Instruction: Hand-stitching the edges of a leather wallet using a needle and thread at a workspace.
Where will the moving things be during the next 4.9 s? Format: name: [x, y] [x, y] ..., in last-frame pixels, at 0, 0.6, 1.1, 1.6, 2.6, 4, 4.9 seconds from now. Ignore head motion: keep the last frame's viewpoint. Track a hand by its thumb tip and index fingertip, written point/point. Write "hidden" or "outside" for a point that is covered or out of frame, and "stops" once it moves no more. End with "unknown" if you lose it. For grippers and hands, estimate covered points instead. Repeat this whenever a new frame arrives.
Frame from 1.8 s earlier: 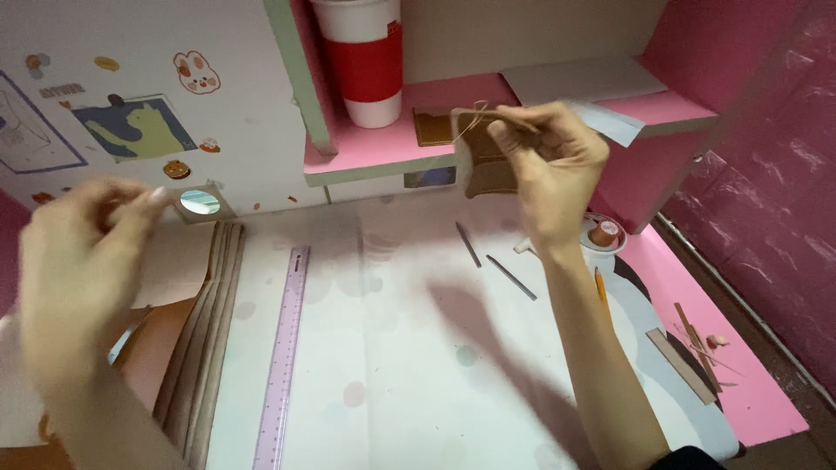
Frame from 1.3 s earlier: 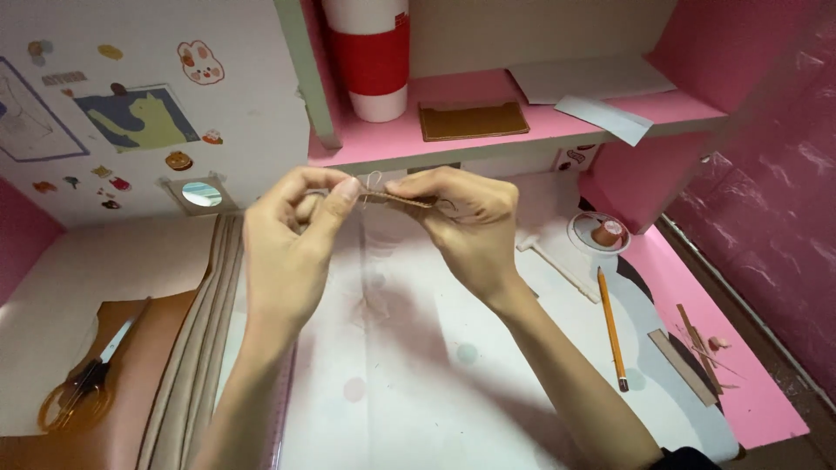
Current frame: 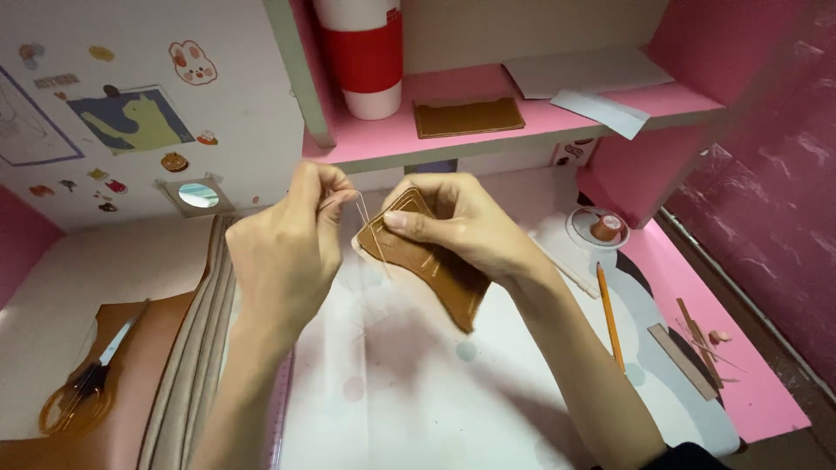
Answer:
brown leather wallet: [425, 257] [418, 234] [426, 217] [422, 223] [414, 227] [406, 248] [435, 227]
sewing needle with beige thread: [350, 195] [355, 223] [395, 277] [331, 246] [372, 205] [352, 206] [121, 155]
left hand: [350, 188]/[335, 195] [373, 214]/[361, 223] [407, 279]/[392, 294] [326, 242]/[347, 263] [360, 210]/[371, 208] [336, 179]/[365, 216] [115, 147]/[125, 166]
right hand: [381, 220]/[378, 220] [392, 191]/[398, 199] [403, 174]/[416, 182] [406, 176]/[402, 181] [394, 184]/[400, 176] [377, 217]/[382, 189] [416, 196]/[412, 209]

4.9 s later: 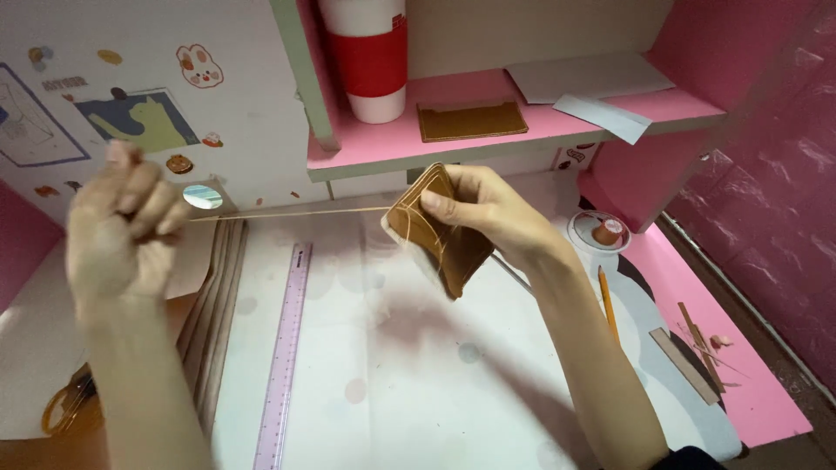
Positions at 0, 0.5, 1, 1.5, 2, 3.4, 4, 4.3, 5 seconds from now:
brown leather wallet: [438, 230] [488, 207] [455, 219] [440, 230] [446, 235] [436, 241] [434, 250] [433, 260] [428, 252]
sewing needle with beige thread: [128, 157] [5, 203] [233, 163] [388, 219] [390, 224] [385, 223] [378, 243] [384, 248] [389, 234]
left hand: [123, 149]/[132, 168] [6, 210]/[14, 228] [226, 166]/[232, 150] [375, 216]/[384, 225] [374, 220]/[384, 231] [375, 219]/[381, 235] [371, 238]/[359, 232] [379, 249]/[355, 236] [394, 239]/[390, 221]
right hand: [420, 199]/[415, 213] [476, 172]/[481, 187] [438, 194]/[443, 197] [419, 206]/[422, 209] [415, 211]/[418, 213] [402, 219]/[407, 216] [394, 229]/[403, 233] [396, 238]/[401, 242] [390, 226]/[402, 232]

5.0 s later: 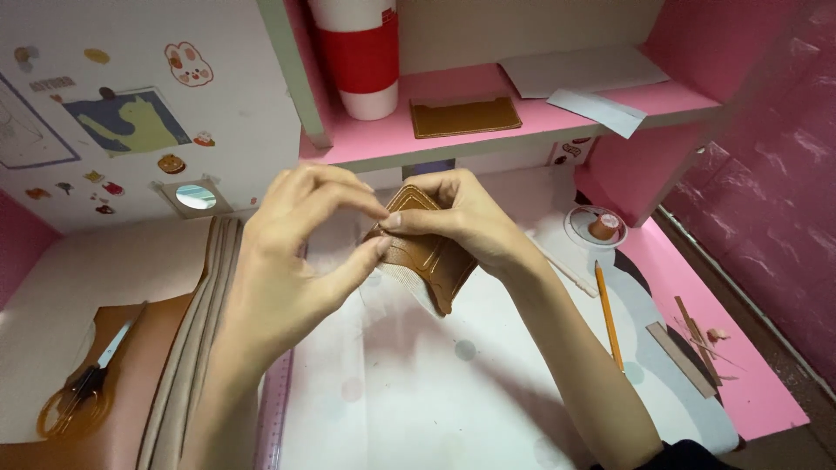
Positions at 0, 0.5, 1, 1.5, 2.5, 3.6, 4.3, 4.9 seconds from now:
brown leather wallet: [422, 249] [420, 235] [468, 147] [437, 172] [399, 227] [404, 234] [430, 212] [442, 201]
sewing needle with beige thread: [381, 231] [321, 207] [203, 178] [227, 171] [323, 189] [360, 201] [318, 205] [244, 200]
left hand: [387, 236]/[382, 218] [312, 203]/[320, 210] [190, 173]/[197, 182] [219, 170]/[213, 169] [312, 179]/[317, 186] [360, 206]/[348, 209] [313, 211]/[317, 213] [228, 206]/[226, 221]
right hand: [383, 223]/[396, 229] [388, 204]/[411, 210] [451, 135]/[459, 121] [409, 166]/[426, 156] [370, 203]/[367, 193] [379, 195]/[380, 183] [409, 167]/[413, 161] [429, 149]/[437, 160]

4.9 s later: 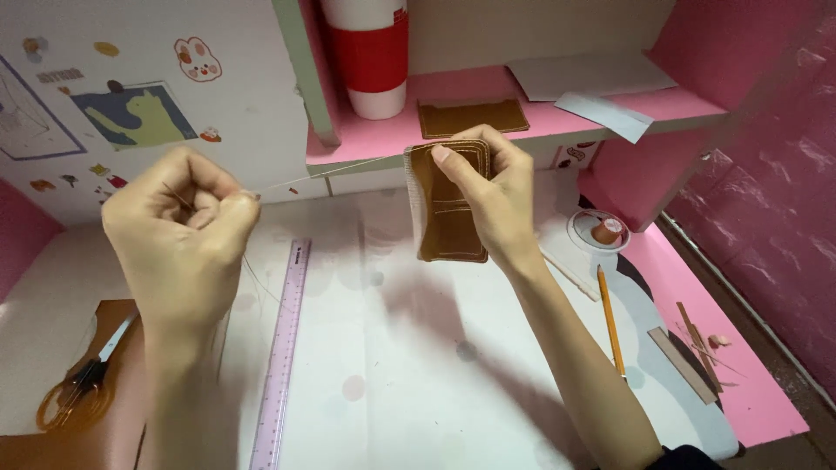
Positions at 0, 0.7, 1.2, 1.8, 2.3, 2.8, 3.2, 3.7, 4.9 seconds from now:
brown leather wallet: [449, 201] [425, 212] [413, 220] [407, 226] [407, 212] [401, 222] [397, 234] [402, 243] [473, 196]
sewing needle with beige thread: [255, 196] [322, 231] [364, 196] [371, 193] [370, 191] [355, 188] [356, 194] [261, 155] [129, 157]
left hand: [238, 202]/[236, 216] [312, 230]/[333, 253] [352, 199]/[362, 197] [361, 200]/[373, 204] [359, 194]/[369, 198] [342, 175]/[356, 191] [347, 191]/[355, 197] [245, 154]/[265, 163] [122, 158]/[123, 164]
right hand: [438, 149]/[445, 160] [408, 168]/[405, 168] [398, 187]/[399, 174] [390, 197]/[392, 184] [394, 204]/[385, 197] [389, 208]/[379, 204] [383, 215]/[371, 211] [381, 223]/[373, 218] [464, 161]/[466, 157]

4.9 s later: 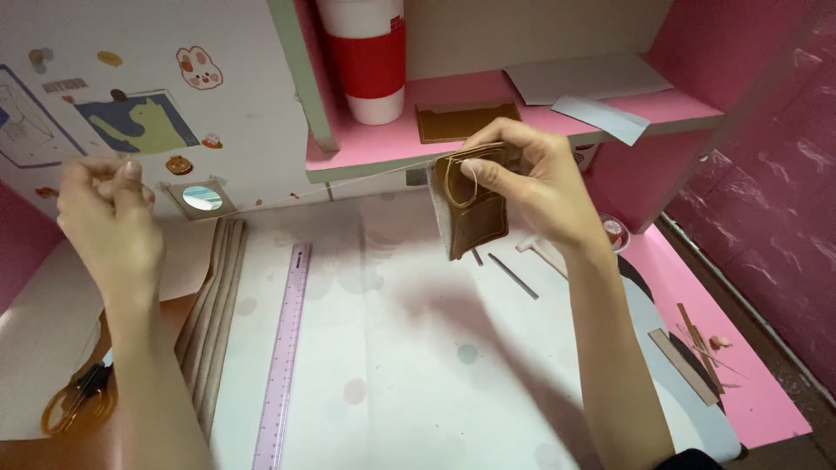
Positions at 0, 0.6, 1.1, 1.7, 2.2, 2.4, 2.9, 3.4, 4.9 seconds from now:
brown leather wallet: [472, 200] [499, 190] [437, 219] [430, 248] [429, 250] [430, 249] [431, 251] [440, 261] [431, 265]
sewing needle with beige thread: [133, 164] [102, 178] [215, 153] [365, 212] [369, 213] [369, 214] [375, 217] [383, 240] [381, 231]
left hand: [126, 166]/[127, 172] [96, 191]/[90, 191] [199, 176]/[212, 155] [353, 213]/[361, 220] [361, 213]/[366, 222] [359, 212]/[364, 224] [367, 217]/[372, 226] [366, 236]/[377, 245] [363, 226]/[374, 230]
right hand: [462, 165]/[464, 162] [490, 148]/[495, 149] [422, 188]/[426, 186] [396, 199]/[399, 203] [394, 202]/[398, 205] [394, 201]/[400, 205] [394, 206]/[398, 208] [392, 228]/[397, 233] [392, 226]/[392, 231]

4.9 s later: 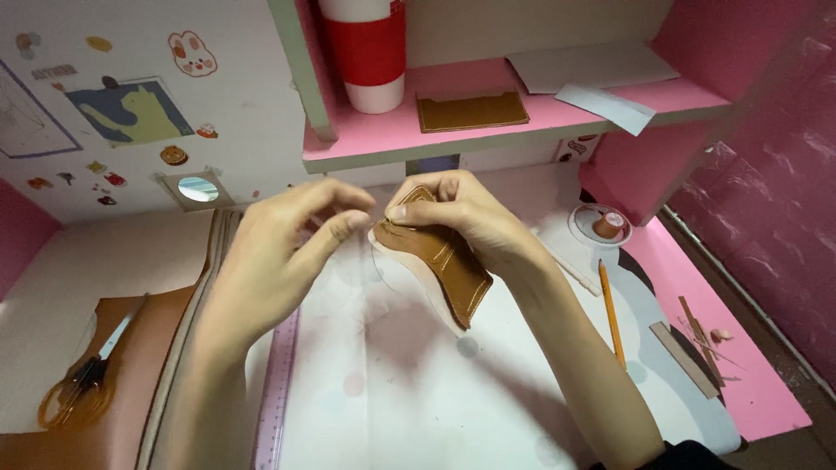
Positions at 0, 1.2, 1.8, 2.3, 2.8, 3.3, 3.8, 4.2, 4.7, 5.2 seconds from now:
brown leather wallet: [432, 257] [450, 191] [485, 152] [422, 191] [402, 210] [410, 257] [412, 245] [417, 235] [436, 206] [441, 203]
sewing needle with beige thread: [381, 222] [281, 186] [80, 168] [330, 177] [359, 186] [340, 179] [371, 198] [381, 201] [390, 240] [393, 236]
left hand: [363, 217]/[373, 221] [271, 182]/[276, 191] [66, 171]/[71, 175] [320, 177]/[328, 178] [352, 181]/[358, 182] [337, 173]/[327, 181] [345, 178]/[331, 172] [374, 210]/[367, 207] [387, 247]/[385, 249] [388, 244]/[387, 243]
right hand: [392, 217]/[392, 222] [437, 151]/[447, 148] [470, 129]/[485, 123] [406, 179]/[406, 176] [379, 200]/[382, 192] [380, 213]/[376, 208] [386, 208]/[385, 201] [391, 194]/[393, 185] [422, 159]/[427, 153] [430, 149]/[433, 147]

